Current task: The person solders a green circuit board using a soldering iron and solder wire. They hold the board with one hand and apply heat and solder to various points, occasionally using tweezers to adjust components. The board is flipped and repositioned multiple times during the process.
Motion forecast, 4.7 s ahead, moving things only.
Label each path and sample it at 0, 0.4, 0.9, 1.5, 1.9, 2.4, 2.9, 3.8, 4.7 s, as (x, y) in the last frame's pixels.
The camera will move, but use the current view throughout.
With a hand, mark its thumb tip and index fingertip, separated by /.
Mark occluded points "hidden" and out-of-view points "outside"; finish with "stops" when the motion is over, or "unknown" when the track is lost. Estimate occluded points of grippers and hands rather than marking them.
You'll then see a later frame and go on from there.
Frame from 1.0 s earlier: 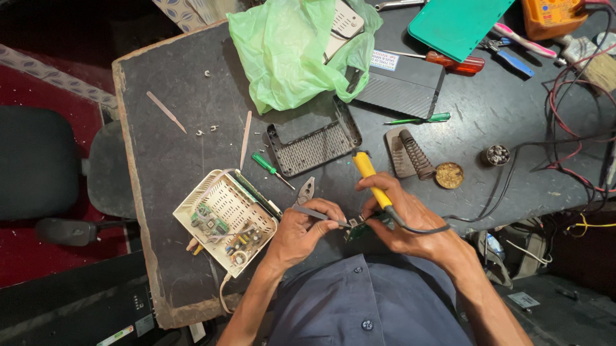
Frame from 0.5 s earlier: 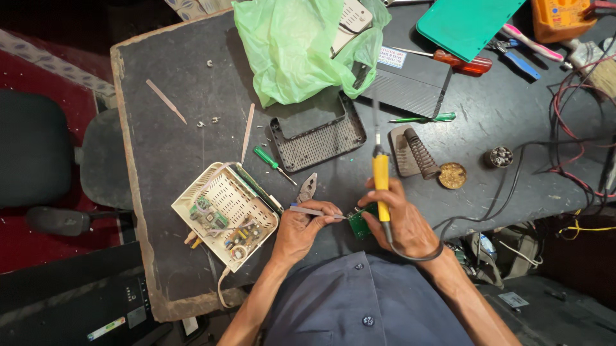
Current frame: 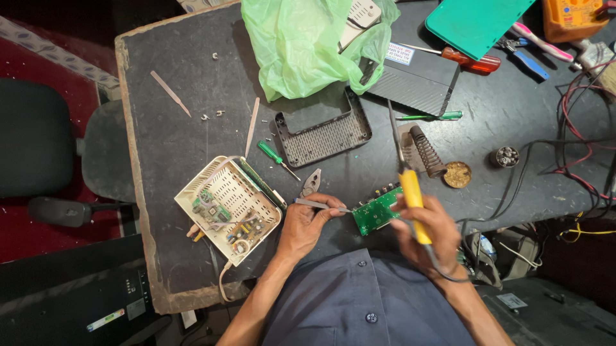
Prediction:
yellow soldering iron: (411, 188) (471, 257) (449, 262) (451, 249) (445, 242) (438, 242) (437, 241) (408, 243) (408, 230)
metal tweezers: (321, 206) (324, 202) (325, 201) (325, 201) (325, 200) (326, 202) (326, 202) (326, 201) (333, 197)
right hand: (391, 218)/(406, 208) (502, 266)/(474, 244) (474, 266)/(452, 249) (462, 251)/(454, 240) (454, 240)/(451, 231) (445, 238)/(441, 232) (445, 237)/(439, 231) (404, 241)/(411, 231) (403, 228)/(408, 220)

